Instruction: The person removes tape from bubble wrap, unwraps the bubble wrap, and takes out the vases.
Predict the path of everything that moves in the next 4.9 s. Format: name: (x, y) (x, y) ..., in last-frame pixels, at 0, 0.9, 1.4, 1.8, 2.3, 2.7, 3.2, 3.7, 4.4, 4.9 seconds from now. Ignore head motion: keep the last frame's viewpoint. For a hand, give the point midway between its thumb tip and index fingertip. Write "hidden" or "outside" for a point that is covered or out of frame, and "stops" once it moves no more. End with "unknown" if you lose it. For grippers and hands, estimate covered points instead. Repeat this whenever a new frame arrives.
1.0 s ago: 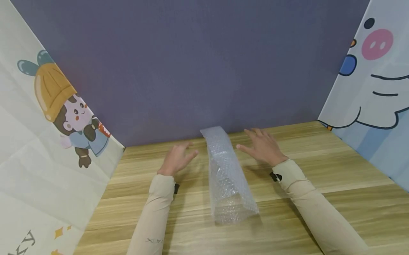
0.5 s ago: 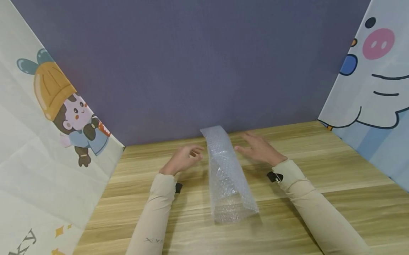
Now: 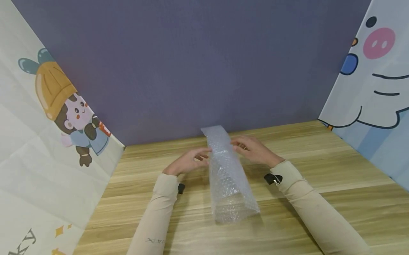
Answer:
clear bubble wrap sheet: (228, 176) (233, 174) (236, 174) (237, 175) (237, 175) (235, 175) (236, 175) (237, 175) (242, 172) (247, 173)
left hand: (213, 157) (225, 155) (229, 154) (229, 154) unknown
right hand: (235, 146) (232, 149) (233, 153) (235, 155) (237, 156) (236, 154) (236, 153) (238, 152) (253, 150) (260, 143)

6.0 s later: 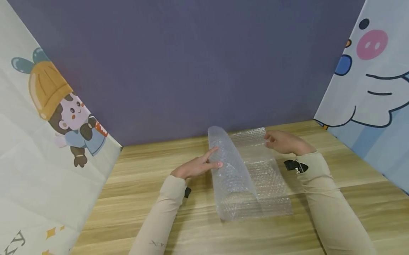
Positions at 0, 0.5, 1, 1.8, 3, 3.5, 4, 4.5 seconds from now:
left hand: (222, 156) (222, 155) (221, 155) (218, 153) (213, 155) (223, 155) (246, 178) (246, 179)
right hand: (268, 142) (255, 152) (249, 166) stops

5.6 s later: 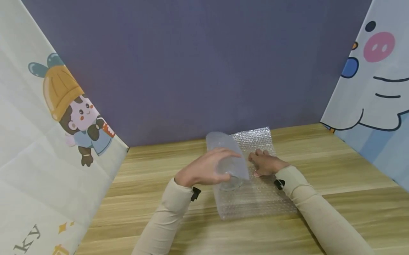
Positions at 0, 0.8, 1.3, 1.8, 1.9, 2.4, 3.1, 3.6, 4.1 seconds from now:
clear bubble wrap sheet: (245, 174) (244, 175) (241, 180) (243, 176) (242, 176) (241, 176) (238, 175) (235, 175) (231, 176)
left hand: (238, 167) (228, 150) (222, 156) (223, 155) (222, 156) (220, 159) (219, 159) (216, 156) (207, 156)

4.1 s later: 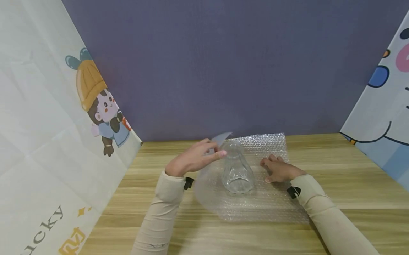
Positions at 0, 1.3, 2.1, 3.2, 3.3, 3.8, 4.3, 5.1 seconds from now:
clear bubble wrap sheet: (245, 178) (240, 178) (237, 178) (234, 176) stops
left hand: (224, 157) (206, 158) (196, 158) (184, 162) (184, 163) (182, 167) (185, 163) (218, 168)

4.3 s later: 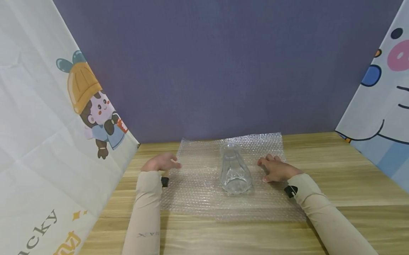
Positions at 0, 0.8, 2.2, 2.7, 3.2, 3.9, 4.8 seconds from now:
left hand: (180, 165) (214, 169) (221, 171) stops
right hand: (262, 174) (262, 174) (262, 161) (251, 152) (246, 154) (243, 161) (243, 161)

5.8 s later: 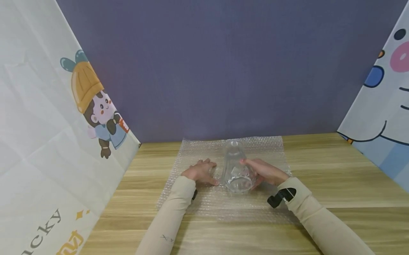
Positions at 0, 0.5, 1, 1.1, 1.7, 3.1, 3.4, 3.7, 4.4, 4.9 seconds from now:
clear glass vase: (238, 169) (240, 164) (242, 162) (242, 161) (246, 156) (253, 149) (255, 148) (256, 147) (260, 144) (262, 143)
right hand: (242, 165) (245, 162) (248, 159) (247, 159) (252, 155) (259, 151) (260, 150) (261, 150) (264, 150) (266, 149)

